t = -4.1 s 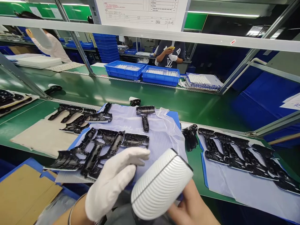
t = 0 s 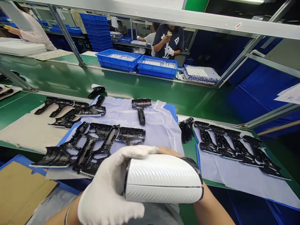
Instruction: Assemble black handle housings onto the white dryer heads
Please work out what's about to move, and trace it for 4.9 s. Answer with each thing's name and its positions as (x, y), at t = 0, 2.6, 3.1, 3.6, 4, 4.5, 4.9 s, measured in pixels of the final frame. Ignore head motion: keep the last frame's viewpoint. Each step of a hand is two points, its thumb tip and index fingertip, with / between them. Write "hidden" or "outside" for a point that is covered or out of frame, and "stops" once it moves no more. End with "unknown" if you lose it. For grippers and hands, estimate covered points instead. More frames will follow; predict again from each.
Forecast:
black and white dryer half shell: (164, 171) (184, 86) (183, 75) (129, 96) stops
black and white dryer half shell: (163, 193) (182, 89) (183, 75) (129, 96) stops
black and white dryer half shell: (101, 155) (101, 155) (101, 155) (101, 155) (101, 155) (61, 137) (4, 139)
black and white dryer half shell: (130, 137) (130, 137) (130, 137) (130, 137) (130, 137) (128, 139) (130, 144)
left hand: (151, 222)/(145, 155) (130, 136)/(144, 134) unknown

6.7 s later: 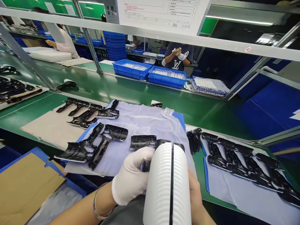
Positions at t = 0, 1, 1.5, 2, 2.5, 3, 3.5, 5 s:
black and white dryer half shell: (158, 184) (159, 189) (158, 192) (163, 186) (151, 170) (135, 170) (149, 178) (169, 176)
black and white dryer half shell: (181, 184) (179, 189) (178, 195) (181, 194) (162, 171) (146, 169) (155, 173) (169, 157)
left hand: (162, 173)/(163, 158) (166, 170)/(162, 171) (158, 171)/(162, 165) (146, 187)/(137, 192) (162, 187)/(161, 148) (151, 152)/(155, 145) (144, 161)/(153, 147) (159, 210)/(153, 152)

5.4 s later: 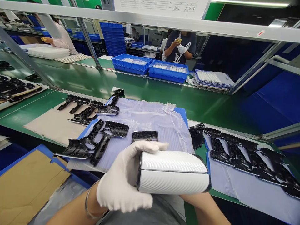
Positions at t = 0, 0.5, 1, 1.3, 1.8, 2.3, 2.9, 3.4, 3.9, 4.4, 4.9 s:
black and white dryer half shell: (173, 181) (169, 194) (178, 201) (180, 206) (172, 190) (162, 177) (201, 86) (176, 94) (162, 98) stops
black and white dryer half shell: (173, 162) (170, 173) (178, 179) (181, 187) (176, 182) (168, 172) (203, 83) (176, 93) (162, 98) stops
black and white dryer half shell: (145, 137) (145, 137) (145, 137) (145, 137) (145, 137) (145, 137) (145, 137) (145, 137) (145, 137) (145, 137) (147, 144)
left hand: (158, 211)/(155, 151) (160, 215)/(155, 155) (161, 197)/(162, 162) outside/(164, 163) (165, 216)/(166, 157) (153, 144)/(160, 147) (144, 138)/(149, 137) unknown
right hand: (164, 181)/(161, 156) (168, 182)/(161, 157) (168, 164)/(162, 152) (175, 157)/(170, 148) (197, 158)/(191, 152) (186, 148)/(174, 146) (192, 113)/(194, 111) unknown

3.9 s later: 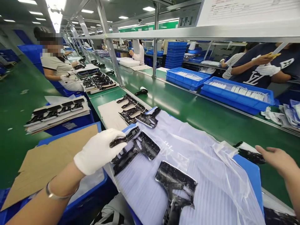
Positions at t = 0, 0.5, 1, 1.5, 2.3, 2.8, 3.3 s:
black and white dryer half shell: (176, 189) (176, 189) (175, 195) (219, 215) outside hidden hidden
black and white dryer half shell: (149, 119) (149, 119) (151, 120) (128, 94) outside outside outside
left hand: (126, 142)/(126, 138) (124, 134)/(126, 130) (156, 121)/(160, 117) (129, 91)/(133, 101) outside outside outside
right hand: (253, 142)/(258, 146) (182, 214)/(176, 191) outside/(169, 208) outside outside outside outside

